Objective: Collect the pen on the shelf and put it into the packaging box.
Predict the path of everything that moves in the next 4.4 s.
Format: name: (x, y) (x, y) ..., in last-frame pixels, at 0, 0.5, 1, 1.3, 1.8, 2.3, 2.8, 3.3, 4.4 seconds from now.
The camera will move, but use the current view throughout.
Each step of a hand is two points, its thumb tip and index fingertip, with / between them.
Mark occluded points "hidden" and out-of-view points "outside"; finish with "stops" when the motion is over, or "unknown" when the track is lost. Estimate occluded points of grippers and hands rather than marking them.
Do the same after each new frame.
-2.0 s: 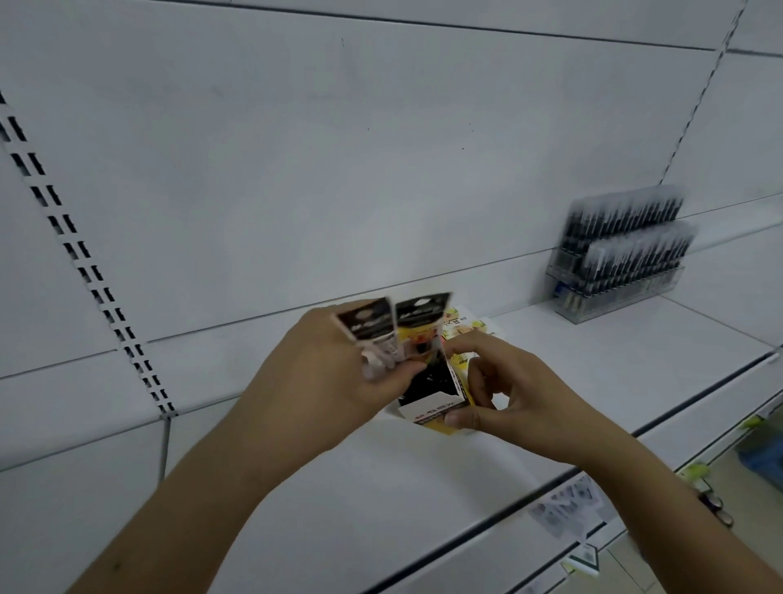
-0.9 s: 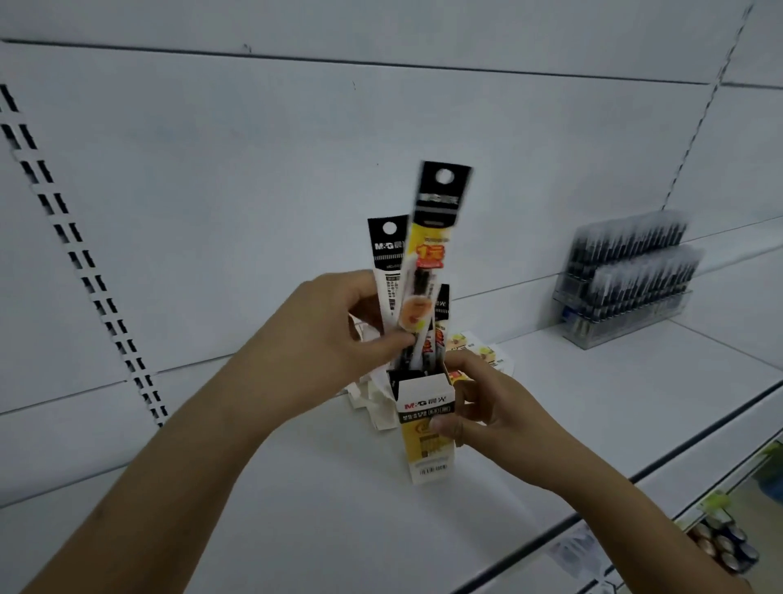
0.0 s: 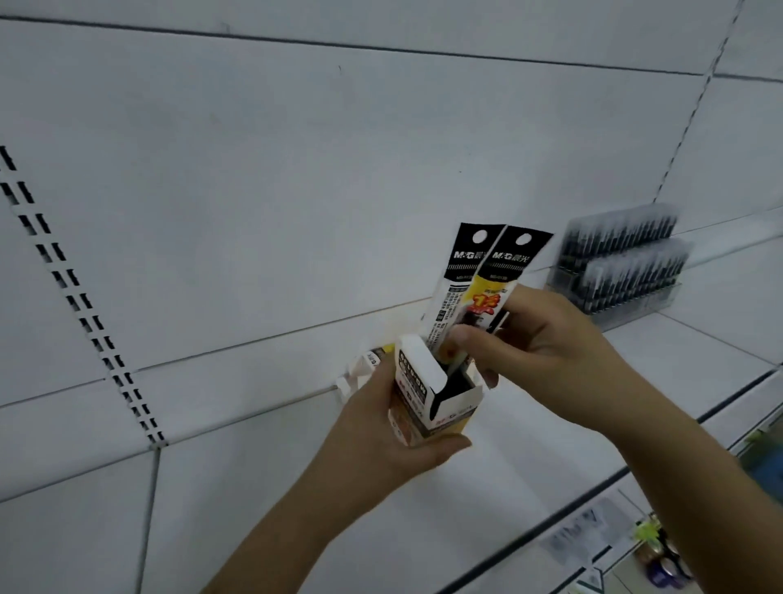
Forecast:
yellow and white pen packaging box: (434, 398) (436, 417) (434, 406) (429, 407) (432, 399) (430, 401) (426, 393) (433, 394) (433, 396)
pen packet with yellow and black front: (489, 296) (475, 332) (542, 295) (500, 320) (506, 315) (464, 327) (619, 164) (499, 250) (459, 321)
pen packet with white barcode back: (453, 291) (438, 323) (432, 311) (418, 313) (434, 303) (426, 301) (593, 236) (513, 310) (448, 367)
left hand: (471, 442)/(443, 345) (452, 450)/(442, 382) (443, 437)/(438, 378) (439, 436)/(433, 382) (443, 427)/(440, 368) (444, 425)/(435, 370) (442, 429)/(432, 370) (456, 432)/(434, 365) (451, 430)/(435, 371)
right hand: (454, 329)/(443, 323) (453, 352)/(441, 357) (474, 348)/(486, 371) (457, 348)/(443, 352) (457, 343)/(457, 339) (424, 351)/(432, 334) (535, 228)/(538, 257) (477, 303)/(479, 328) (447, 365)/(442, 355)

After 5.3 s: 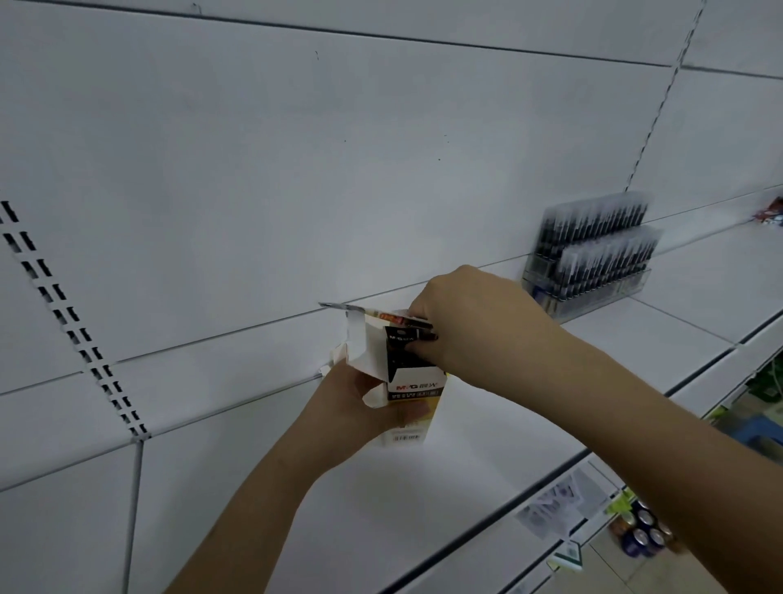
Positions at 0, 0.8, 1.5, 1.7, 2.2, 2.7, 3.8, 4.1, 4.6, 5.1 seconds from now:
yellow and white pen packaging box: (409, 386) (413, 392) (407, 397) (407, 425) (402, 413) (407, 417) (407, 412) (406, 409) (404, 410) (411, 412)
pen packet with yellow and black front: (391, 318) (399, 315) (447, 342) (443, 365) (523, 235) (536, 233) (421, 285) (414, 314) (425, 333) (424, 342)
left hand: (428, 402)/(422, 359) (422, 405)/(414, 356) (415, 414)/(419, 352) (412, 425)/(422, 368) (415, 409)/(419, 351) (427, 352)/(420, 303) (429, 389)/(406, 312) (429, 390)/(403, 312) (435, 393)/(404, 320) (450, 407)/(416, 356)
right hand: (403, 327)/(435, 342) (401, 336)/(440, 353) (434, 374)/(429, 367) (431, 395)/(431, 370) (488, 253)/(462, 299) (491, 223)/(472, 275) (413, 290)/(447, 305) (394, 289)/(410, 285) (421, 323)/(446, 343) (436, 331)/(462, 380)

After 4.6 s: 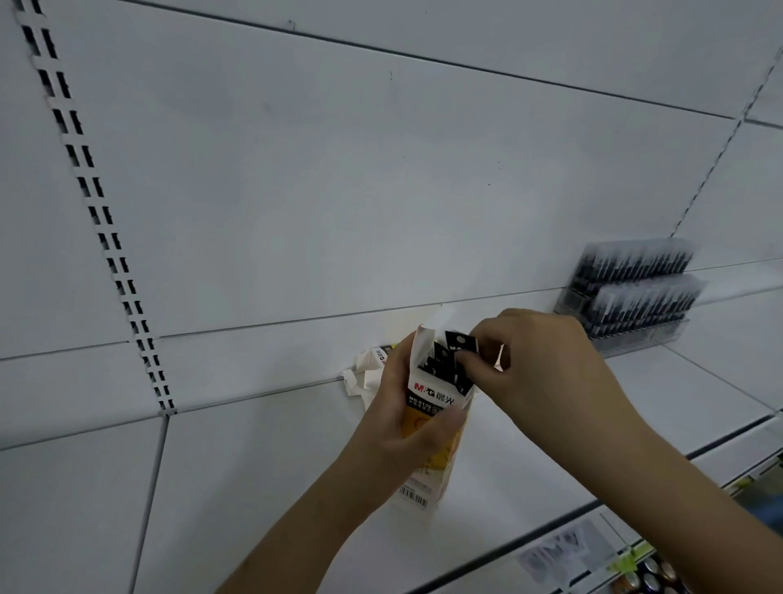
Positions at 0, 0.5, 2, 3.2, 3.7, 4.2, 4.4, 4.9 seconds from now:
yellow and white pen packaging box: (432, 425) (439, 426) (481, 403) stops
left hand: (467, 413)/(441, 335) (477, 429)/(447, 373) (296, 525)/(290, 473) outside outside outside outside outside
right hand: (459, 341)/(481, 365) (473, 351)/(493, 404) (286, 370)/(283, 325) outside outside outside outside outside

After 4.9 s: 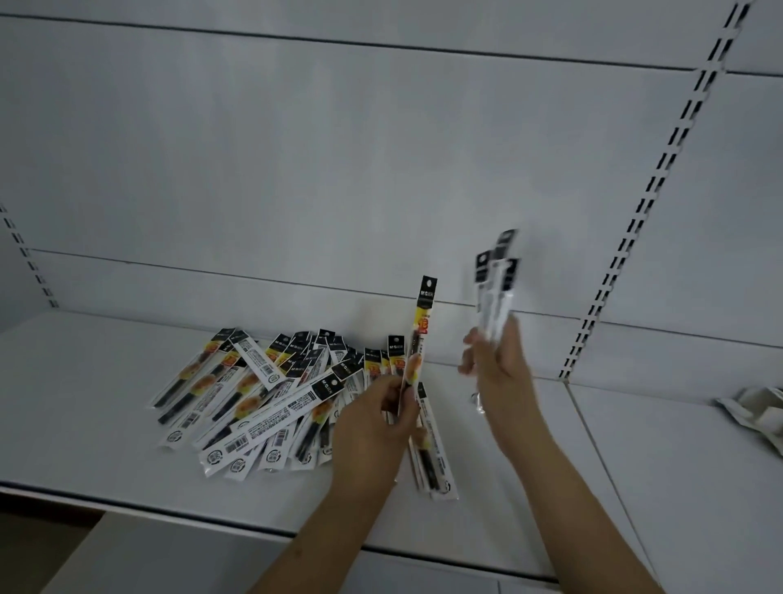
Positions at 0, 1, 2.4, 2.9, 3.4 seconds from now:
bunch of pen packets: (494, 300) (480, 362) outside outside outside
left hand: (413, 391)/(416, 397) (417, 411)/(426, 395) outside unknown
right hand: (476, 332)/(478, 303) (454, 394)/(450, 382) outside outside outside

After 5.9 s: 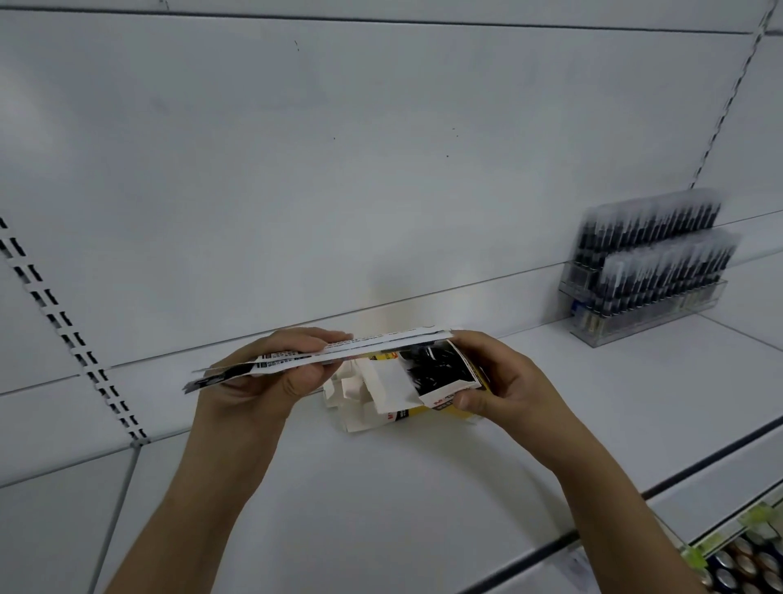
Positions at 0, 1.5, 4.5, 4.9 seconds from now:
yellow and white pen packaging box: (440, 377) (445, 381) hidden (416, 454)
bunch of pen packets: (318, 358) (356, 355) (306, 366) (308, 384)
left hand: (302, 376)/(316, 355) (379, 364)/(378, 348) (326, 384)/(317, 364) (345, 429)/(332, 418)

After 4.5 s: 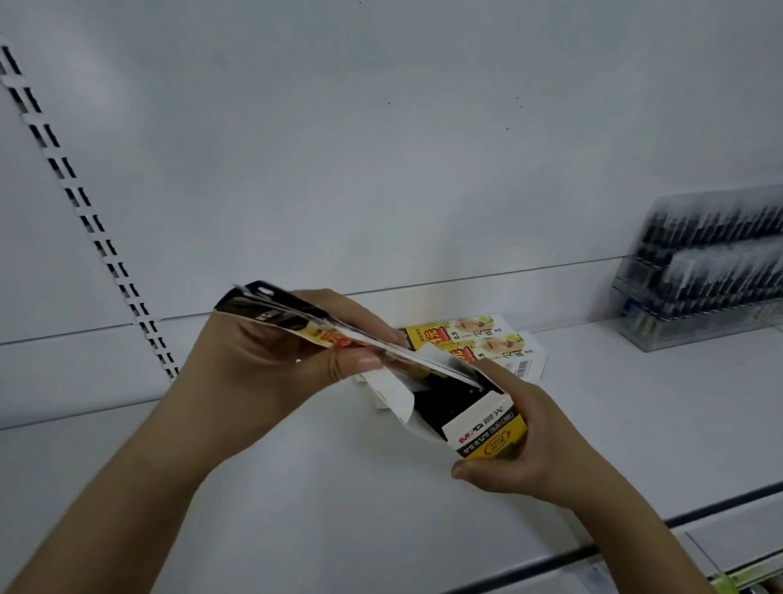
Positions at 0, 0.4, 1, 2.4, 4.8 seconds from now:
yellow and white pen packaging box: hidden (448, 437) (431, 446) (461, 423) (450, 417)
bunch of pen packets: (343, 337) (346, 352) (320, 393) (381, 268) (383, 378)
left hand: (362, 357)/(353, 336) (385, 401)/(365, 391) (361, 406)/(385, 390) (434, 283)/(467, 293) (450, 429)/(448, 397)

